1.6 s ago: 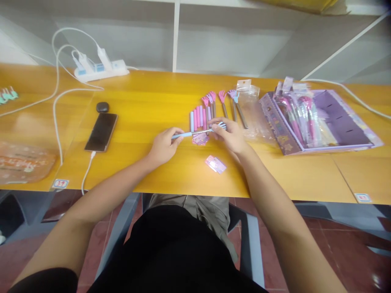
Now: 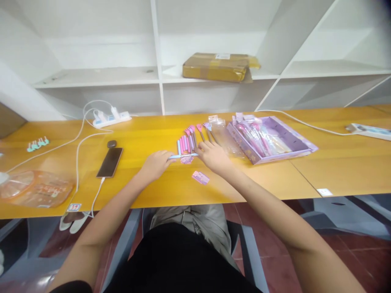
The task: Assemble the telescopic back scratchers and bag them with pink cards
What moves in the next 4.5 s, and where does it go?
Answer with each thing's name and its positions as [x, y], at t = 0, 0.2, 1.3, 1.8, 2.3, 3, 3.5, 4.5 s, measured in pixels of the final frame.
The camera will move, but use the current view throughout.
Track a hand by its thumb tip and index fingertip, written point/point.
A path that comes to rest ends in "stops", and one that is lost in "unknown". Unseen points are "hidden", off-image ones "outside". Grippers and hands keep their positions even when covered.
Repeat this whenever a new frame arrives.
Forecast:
light blue telescopic back scratcher: [186, 155] [187, 152] [200, 158] [193, 154] [187, 155] [185, 157] [193, 161] [192, 160]
left hand: [174, 159]/[173, 160] [177, 158]/[173, 158] [120, 159]/[121, 160] [168, 158]/[168, 159] [176, 159]/[173, 158] [173, 161]/[171, 161] [122, 161]/[122, 164] [125, 163]/[123, 165]
right hand: [199, 153]/[197, 152] [200, 150]/[197, 148] [291, 160]/[280, 158] [221, 153]/[216, 154] [202, 155]/[201, 156] [201, 158]/[199, 158] [270, 162]/[263, 163] [267, 162]/[259, 159]

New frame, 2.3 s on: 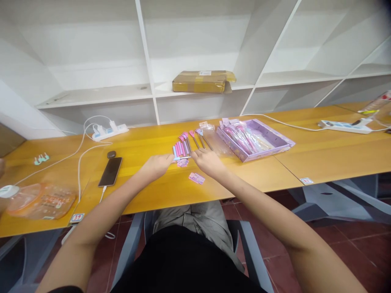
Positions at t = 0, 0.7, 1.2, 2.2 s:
light blue telescopic back scratcher: [183, 158] [181, 160] [189, 164] [188, 163]
left hand: [173, 163]/[170, 162] [170, 165]/[169, 165] [124, 169]/[123, 171] [127, 170]/[125, 172]
right hand: [196, 157]/[195, 158] [196, 159]/[194, 160] [256, 158]/[251, 160] [253, 159]/[247, 157]

